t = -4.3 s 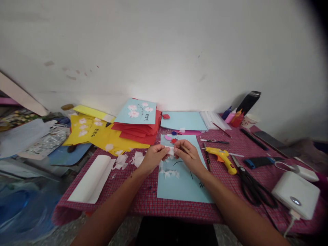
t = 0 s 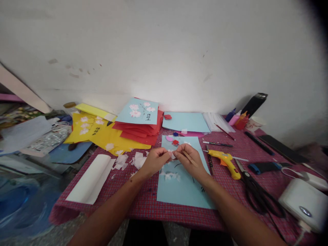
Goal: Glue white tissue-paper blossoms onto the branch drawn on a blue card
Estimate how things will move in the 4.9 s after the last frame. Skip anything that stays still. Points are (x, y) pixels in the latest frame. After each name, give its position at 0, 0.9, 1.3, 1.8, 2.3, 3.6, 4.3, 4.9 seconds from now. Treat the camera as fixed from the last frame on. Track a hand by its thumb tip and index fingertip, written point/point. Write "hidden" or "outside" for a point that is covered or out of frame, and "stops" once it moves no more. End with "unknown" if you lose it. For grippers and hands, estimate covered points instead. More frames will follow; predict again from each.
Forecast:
left hand: (171, 153)/(170, 160) (172, 155)/(170, 155) (174, 157)/(171, 152) (171, 152)/(172, 153) (172, 153)/(170, 156) (172, 151)/(173, 159) (172, 151)/(172, 158) (175, 158)/(175, 153)

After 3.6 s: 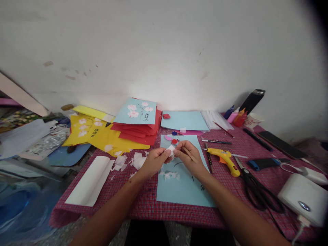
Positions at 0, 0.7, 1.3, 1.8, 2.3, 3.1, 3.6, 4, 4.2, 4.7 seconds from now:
left hand: (170, 150)/(172, 158) (170, 150)/(170, 158) (174, 158)/(174, 153) (169, 152)/(172, 152) (171, 154)/(170, 154) stops

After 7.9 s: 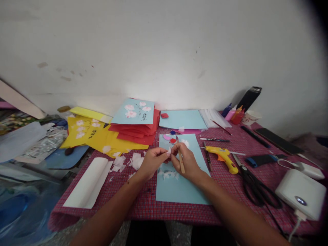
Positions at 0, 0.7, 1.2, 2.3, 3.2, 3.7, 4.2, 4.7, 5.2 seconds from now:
left hand: (171, 153)/(171, 156) (166, 154)/(167, 157) stops

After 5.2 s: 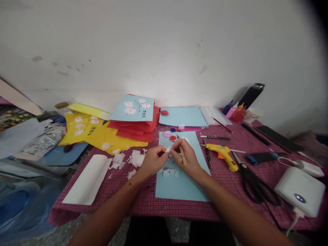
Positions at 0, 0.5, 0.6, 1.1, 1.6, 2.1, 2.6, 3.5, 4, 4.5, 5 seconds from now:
small white tissue-paper piece: (169, 150) (169, 150) (169, 149) (168, 150) (167, 149) (167, 150) (168, 148) (168, 149) (165, 144) (166, 147) (168, 148)
thin wooden-handled craft tool: (181, 151) (183, 150) (183, 151) (180, 154) (184, 150) (183, 150) (187, 146) (183, 149) (188, 151) (189, 148) (186, 144)
left hand: (168, 152)/(168, 157) (168, 153)/(167, 158) (168, 152)/(168, 156) (167, 152)/(166, 156) (168, 150)/(168, 153) (169, 151)/(170, 154) (168, 149)/(167, 153) (169, 149)/(169, 150) (166, 146)/(167, 144) (167, 148)/(168, 144) (169, 149)/(171, 147)
right hand: (172, 151)/(175, 149) (173, 149)/(176, 148) (172, 149)/(176, 148) (171, 151)/(173, 150) (172, 150)/(176, 148) (172, 150)/(175, 149) (175, 147)/(179, 145) (173, 148)/(174, 146) (175, 145)/(171, 150) (176, 142)/(174, 147) (175, 143)/(174, 146)

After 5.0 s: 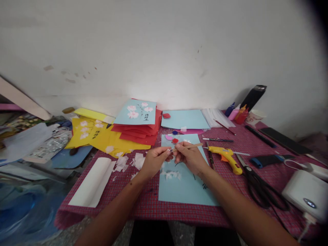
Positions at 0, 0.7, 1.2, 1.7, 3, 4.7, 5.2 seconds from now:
small white tissue-paper piece: (171, 151) (174, 151) (178, 155) (176, 154) (172, 157) (170, 172) (170, 172)
left hand: (172, 151)/(174, 150) (172, 153)/(176, 149) (177, 157)/(178, 159) (175, 155)/(178, 150) (172, 159)/(173, 160) (145, 166)/(145, 167) (141, 159)/(142, 162)

